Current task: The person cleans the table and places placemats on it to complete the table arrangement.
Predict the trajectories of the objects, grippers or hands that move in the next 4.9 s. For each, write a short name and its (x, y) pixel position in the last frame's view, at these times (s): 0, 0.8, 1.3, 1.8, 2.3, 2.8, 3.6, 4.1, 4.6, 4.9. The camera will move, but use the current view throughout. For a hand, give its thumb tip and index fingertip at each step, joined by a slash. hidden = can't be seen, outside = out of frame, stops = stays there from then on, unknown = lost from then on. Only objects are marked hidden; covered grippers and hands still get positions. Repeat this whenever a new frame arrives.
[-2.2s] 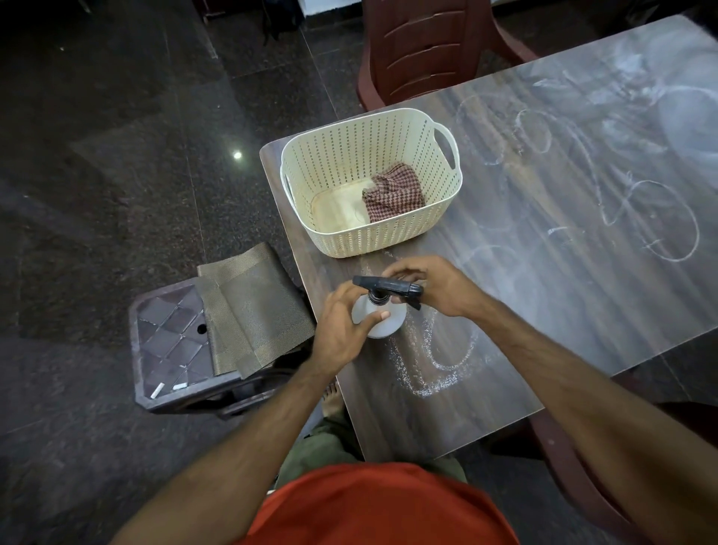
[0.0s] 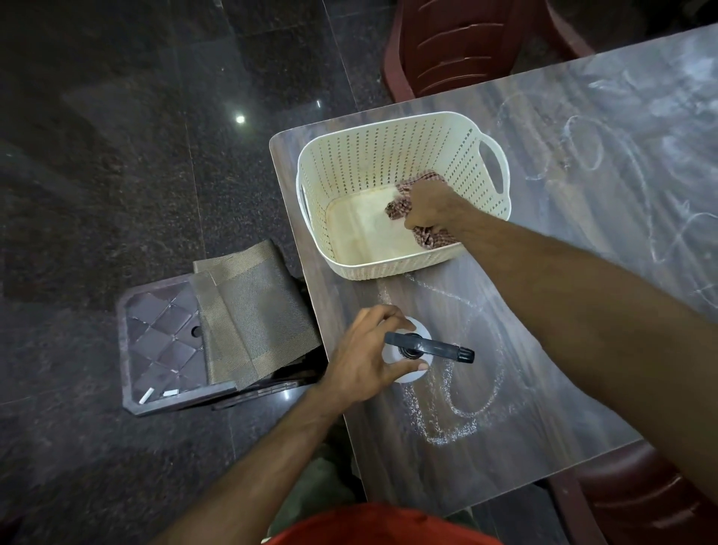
red and white checkered cloth: (422, 210) (617, 228) (478, 344) (478, 348) (476, 349) (494, 367) (495, 374) (491, 383) (504, 379) (468, 370)
left hand: (427, 364)/(412, 326) (430, 358)/(415, 347) (432, 361)/(412, 348) (417, 367)/(392, 339) (430, 428)/(415, 429) (481, 391)/(465, 401) (450, 397)/(441, 404) (455, 418)/(434, 417) (489, 400)/(511, 365) (453, 415)/(460, 396)
right hand: (403, 220)/(420, 203) (639, 218)/(605, 196) (478, 387)/(483, 364) (509, 371)/(529, 353) (478, 404)/(485, 369) (539, 389)/(536, 388) (540, 415)/(539, 407) (552, 375)/(568, 380) (550, 386)/(565, 388) (480, 422)/(474, 392)

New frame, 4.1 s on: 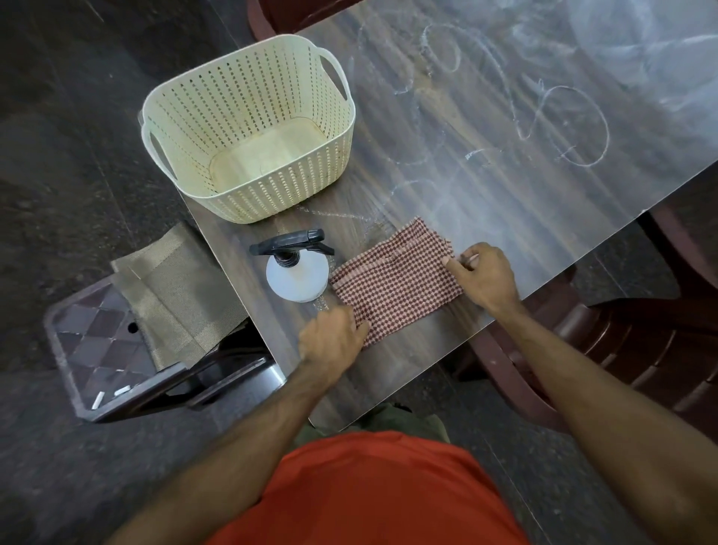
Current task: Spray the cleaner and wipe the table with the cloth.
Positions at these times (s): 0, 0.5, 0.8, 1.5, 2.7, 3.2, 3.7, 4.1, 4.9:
white spray bottle with black trigger: (294, 266) (294, 266) (294, 266) (294, 266) (294, 266) (294, 265) (309, 273) (310, 276) (238, 413)
red and white checkered cloth: (395, 281) (404, 274) (369, 274) (370, 289) (391, 292) (391, 293) (396, 296) (397, 296) (426, 290)
left hand: (365, 318)/(348, 324) (396, 296)/(408, 260) (362, 316)/(370, 301) (290, 304)/(283, 314) (349, 341)/(344, 317) (291, 289)/(274, 256) (335, 270)/(315, 243) (338, 256)/(337, 225) (281, 373)/(270, 385)
right hand: (446, 259)/(462, 260) (442, 267)/(451, 262) (385, 313)/(376, 290) (386, 286)/(394, 285) (408, 295)/(426, 278) (395, 290)/(401, 287) (402, 296)/(402, 286) (402, 297)/(403, 286) (424, 279)/(426, 268)

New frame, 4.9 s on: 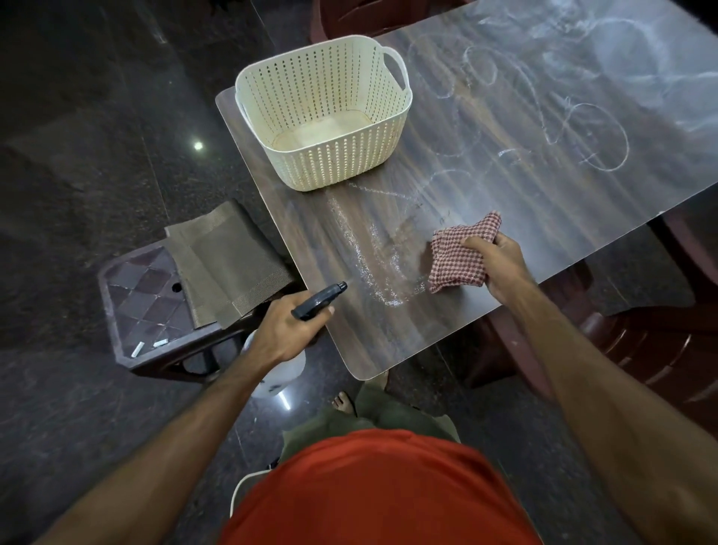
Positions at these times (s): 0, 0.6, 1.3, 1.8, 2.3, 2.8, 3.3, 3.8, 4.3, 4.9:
white spray bottle with black trigger: (287, 343) (270, 332) (287, 276) (287, 280) (283, 276) (279, 273) (277, 264) (285, 247) (281, 243) (328, 244)
red and white checkered cloth: (461, 255) (487, 252) (454, 247) (410, 293) (383, 284) (366, 242) (367, 217) (412, 238) (370, 316) (405, 310)
left hand: (331, 308)/(320, 318) (305, 282)/(295, 295) (310, 222)/(312, 220) (311, 225)/(309, 231) (308, 222)/(307, 230) (302, 218)/(304, 227) (300, 208)/(300, 220) (309, 191)/(312, 201) (305, 187)/(308, 195) (366, 191)/(362, 204)
right hand: (461, 243)/(463, 236) (488, 244)/(494, 232) (420, 260)/(427, 233) (383, 320)/(381, 284) (357, 310)/(358, 278) (335, 259)/(342, 232) (335, 230)/(342, 205) (381, 251)/(387, 224) (345, 347)/(340, 311) (376, 334)/(378, 300)

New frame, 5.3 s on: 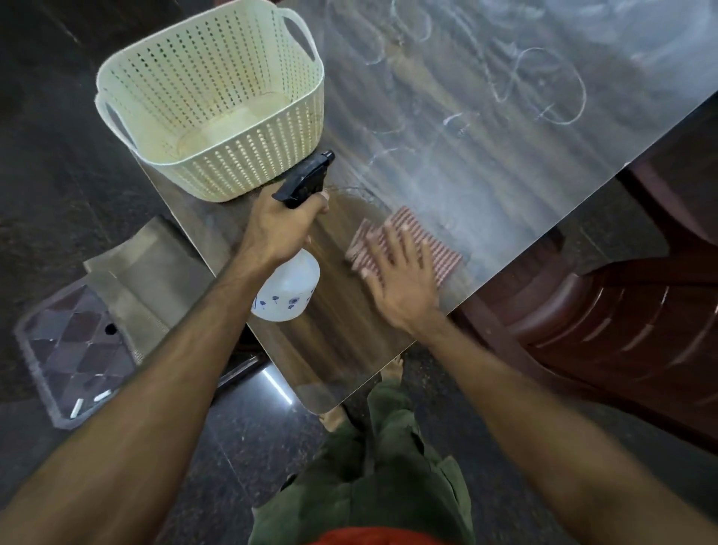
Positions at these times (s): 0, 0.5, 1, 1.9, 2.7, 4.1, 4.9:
white spray bottle with black trigger: (288, 254) (279, 241) (268, 230) (299, 240) (373, 216) (370, 138) (365, 116)
red and white checkered cloth: (404, 251) (398, 187) (370, 168) (417, 198) (468, 220) (461, 127) (390, 133)
left hand: (323, 194)/(321, 204) (310, 176)/(311, 190) (298, 160)/(300, 166) (341, 176)/(335, 189) (423, 165)/(415, 178) (390, 75)/(394, 87) (383, 45)/(382, 60)
right hand: (364, 269)/(374, 235) (358, 196)/(368, 169) (333, 181)/(341, 153) (384, 209)/(392, 185) (435, 222)/(447, 198) (425, 129)/(436, 109) (356, 169)/(353, 137)

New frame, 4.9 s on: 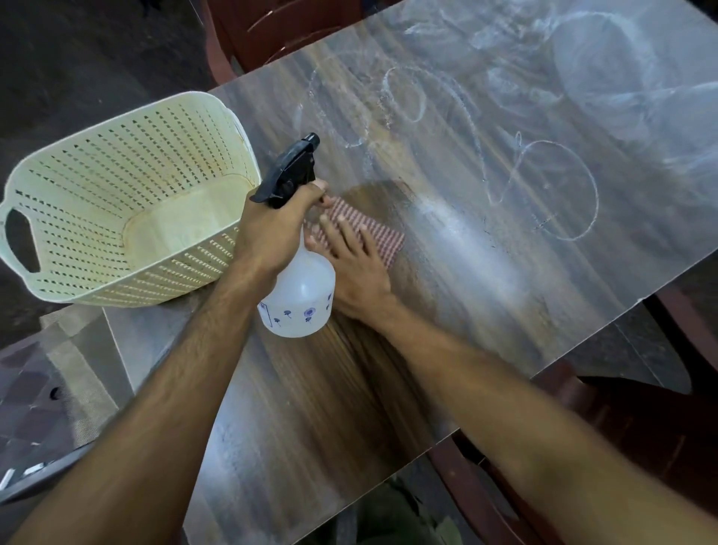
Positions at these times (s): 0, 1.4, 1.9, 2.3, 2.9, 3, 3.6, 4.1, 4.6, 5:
white spray bottle with black trigger: (296, 256) (368, 262) (410, 254) (410, 246) (410, 226) (409, 224) (420, 212) (473, 215) (456, 213) (441, 200)
red and white checkered cloth: (357, 234) (461, 336) (469, 285) (581, 240) (544, 206) (516, 187) (564, 190) (495, 255) (492, 250) (579, 234)
left hand: (321, 180)/(325, 190) (424, 194)/(427, 201) (464, 193)/(467, 214) (460, 189)/(462, 205) (460, 169)/(460, 184) (457, 168)/(458, 181) (471, 158)/(469, 174) (547, 186)/(528, 193) (524, 170)/(505, 184) (497, 152)/(488, 166)
right hand: (311, 275)/(315, 234) (419, 349)/(430, 310) (423, 297)/(437, 262) (541, 227)/(562, 209) (504, 199)/(521, 178) (475, 182)/(493, 159) (525, 183)/(542, 164) (439, 257)/(448, 231) (441, 258)/(452, 230) (540, 224)/(563, 203)

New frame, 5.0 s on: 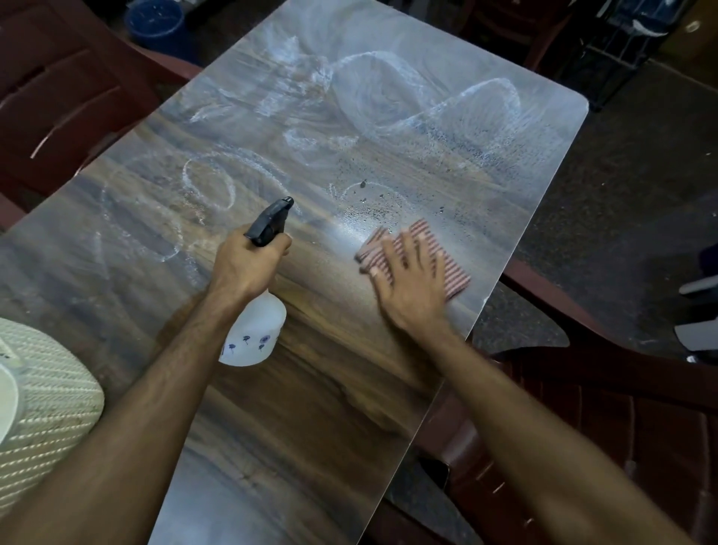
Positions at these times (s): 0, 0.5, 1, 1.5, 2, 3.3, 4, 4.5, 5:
white spray bottle with black trigger: (254, 301) (258, 273) (268, 255) (254, 255) (209, 267) (77, 311) (70, 310) (91, 333) (125, 352)
red and white checkered cloth: (413, 263) (396, 268) (377, 241) (384, 188) (371, 183) (252, 223) (251, 237) (258, 324) (265, 311)
left hand: (288, 236)/(289, 248) (290, 204)/(292, 215) (296, 187)/(301, 194) (276, 183)/(281, 190) (224, 193)/(229, 199) (51, 225)/(73, 229) (52, 221)/(72, 233) (84, 242)/(101, 256) (127, 260)/(136, 272)
right hand: (375, 268)/(390, 238) (360, 282)/(367, 250) (341, 260)/(347, 227) (348, 193)/(362, 168) (336, 185)/(350, 161) (211, 241)/(217, 212) (211, 261)/(220, 228) (228, 365)/(224, 313) (255, 339)/(250, 315)

